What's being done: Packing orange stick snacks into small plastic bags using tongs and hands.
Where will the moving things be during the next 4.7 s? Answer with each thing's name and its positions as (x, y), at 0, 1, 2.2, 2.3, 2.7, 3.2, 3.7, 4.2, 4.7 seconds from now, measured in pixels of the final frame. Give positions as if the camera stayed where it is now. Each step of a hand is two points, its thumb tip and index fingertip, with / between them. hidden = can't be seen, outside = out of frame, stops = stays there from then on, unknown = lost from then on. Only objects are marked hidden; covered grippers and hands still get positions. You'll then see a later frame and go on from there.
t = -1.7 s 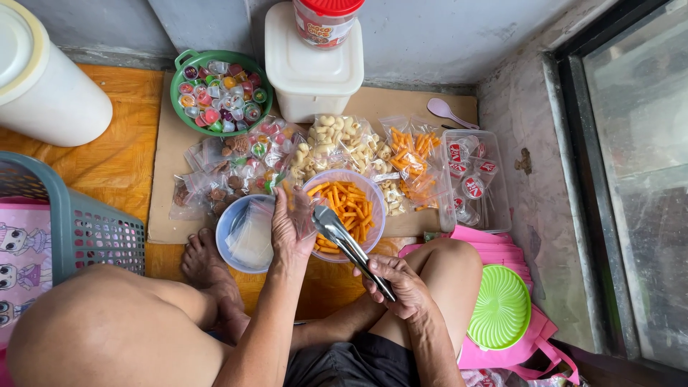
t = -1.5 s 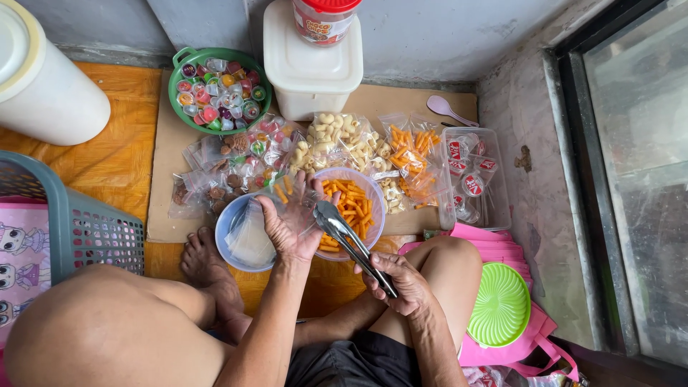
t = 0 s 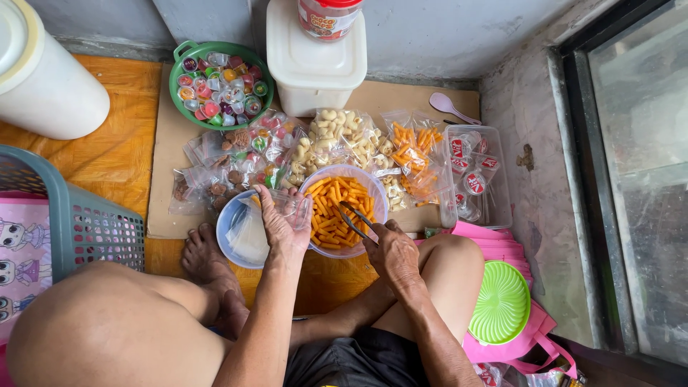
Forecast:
metal tongs: (360, 223) (338, 230) (366, 235) (369, 238) (330, 231) (356, 239) (356, 228) (335, 220) (363, 240)
small clear zip bag with orange sticks: (282, 206) (296, 202) (276, 203) (277, 203) (297, 201) (291, 201) (289, 201) (296, 199) (270, 198)
left hand: (254, 184)/(284, 190) (305, 191)/(310, 184) (264, 186)/(283, 185) (258, 194)/(284, 186) (268, 205)/(310, 181) (272, 186)/(293, 179) (270, 184)/(284, 185) (300, 181)/(311, 181) (275, 178)/(278, 181)
right hand: (362, 242)/(371, 229) (348, 259)/(358, 229) (381, 255)/(383, 239) (386, 260)/(386, 239) (343, 256)/(347, 233) (370, 268)/(371, 240) (369, 261)/(376, 231) (342, 246)/(348, 228) (376, 264)/(380, 245)

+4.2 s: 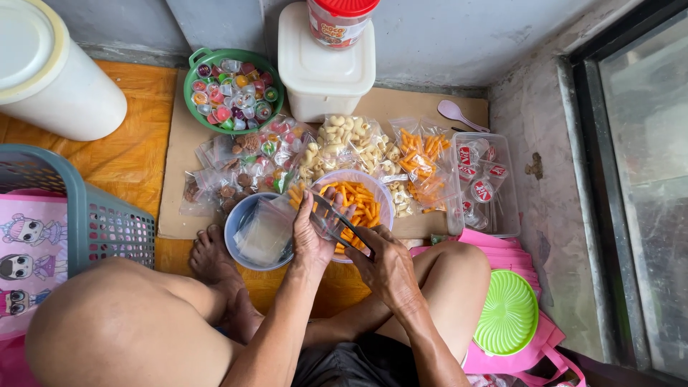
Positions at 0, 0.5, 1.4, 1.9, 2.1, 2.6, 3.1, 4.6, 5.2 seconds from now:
metal tongs: (342, 225) (369, 246) (371, 237) (367, 233) (350, 238) (375, 230) (361, 226) (361, 222) (373, 240)
small clear zip bag with orange sticks: (304, 203) (279, 202) (283, 205) (308, 205) (307, 205) (300, 204) (287, 209) (292, 207) (291, 205)
left hand: (309, 186)/(319, 186) (284, 182)/(287, 185) (284, 184)/(290, 188) (283, 188)/(301, 194) (281, 184)/(307, 190) (275, 183)/(299, 187) (271, 186)/(288, 193) (281, 188)/(293, 190) (282, 188)/(293, 189)
right hand: (349, 251)/(355, 233) (382, 270)/(386, 251) (378, 256)/(384, 244) (373, 265)/(384, 242) (358, 272)/(367, 250) (381, 258)/(392, 236) (363, 246)/(373, 238) (360, 239)/(374, 234) (385, 264)/(394, 251)

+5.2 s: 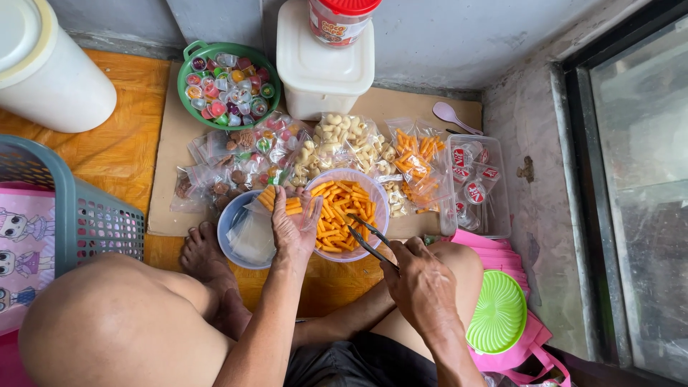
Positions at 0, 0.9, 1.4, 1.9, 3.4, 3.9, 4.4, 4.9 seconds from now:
metal tongs: (370, 240) (357, 228) (361, 231) (353, 238) (383, 236) (356, 229) (351, 231) (362, 237)
right hand: (382, 264)/(391, 251) (358, 248)/(369, 235) (368, 249)/(376, 238) (372, 260)/(377, 248) (401, 261)/(404, 246) (371, 254)/(375, 229) (355, 248)/(366, 241) (367, 254)/(376, 243)

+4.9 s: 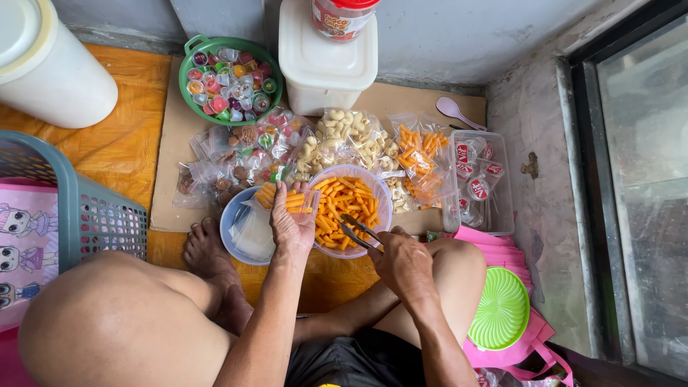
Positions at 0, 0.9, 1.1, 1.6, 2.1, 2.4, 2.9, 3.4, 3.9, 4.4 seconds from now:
metal tongs: (363, 234) (374, 213) (349, 211) (359, 221) (375, 239) stops
small clear zip bag with orange sticks: (286, 200) (287, 197) (295, 196) (314, 194) (350, 205) (338, 237) (359, 194) (347, 198) (340, 199) (333, 205)
left hand: (280, 179)/(288, 182) (275, 179)/(287, 179) (283, 178)/(296, 177) (327, 175)/(329, 172) (362, 201)/(339, 151) (349, 220)/(340, 189) (377, 174)/(371, 141) (361, 187)/(367, 154) (341, 187)/(351, 147) (338, 192)/(348, 146)
right hand: (369, 252)/(378, 241) (375, 237)/(394, 212) (348, 234)/(369, 206) (325, 227)/(335, 228) (377, 217)/(385, 216) (369, 214)/(378, 197) (402, 176)/(418, 166) (373, 185)/(387, 179) (361, 185)/(371, 178) (351, 190)/(364, 182)

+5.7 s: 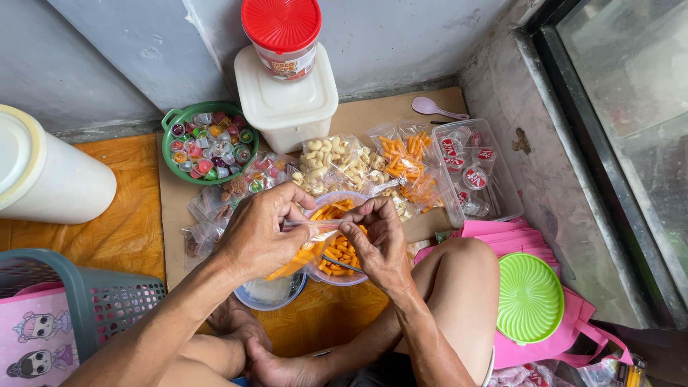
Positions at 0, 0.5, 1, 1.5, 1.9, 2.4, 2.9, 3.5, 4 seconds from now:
small clear zip bag with orange sticks: (307, 247) (309, 231) (321, 253) (309, 240) (317, 231) (331, 242) (329, 233) (423, 167) (414, 177)
left hand: (306, 229)/(316, 210) (291, 218)/(296, 196) (309, 239)/(315, 224) (295, 227)/(298, 209) (303, 211)/(303, 193) (316, 229)/(320, 211) (303, 210)/(301, 187) (295, 205)/(274, 167) (292, 264)/(277, 247)
right hand: (344, 224)/(357, 216) (348, 224)/(361, 217) (322, 245)/(323, 244) (342, 235)/(344, 241) (373, 213)/(356, 217) (357, 217)/(354, 226) (330, 239)/(341, 212) (433, 167)/(464, 163) (364, 222)/(379, 202)

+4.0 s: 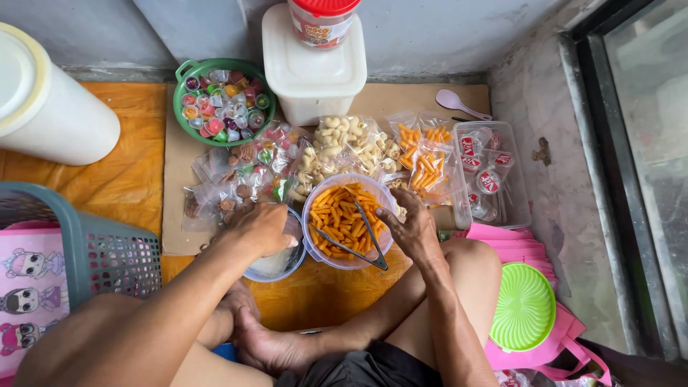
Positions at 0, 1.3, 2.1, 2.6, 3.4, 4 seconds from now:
small empty clear zip bag: hidden (278, 231) (241, 206) (352, 208) (322, 250) (339, 269)
left hand: (294, 239)/(280, 221) (284, 246)/(278, 241) (256, 209)/(252, 214) (349, 236)/(347, 238) (323, 256)/(324, 245) (348, 239)/(341, 240)
right hand: (374, 209)/(391, 191) (430, 190)/(430, 191) (428, 190)/(429, 185) (370, 211)/(365, 216) (323, 275)/(333, 267) (341, 254)/(344, 252)

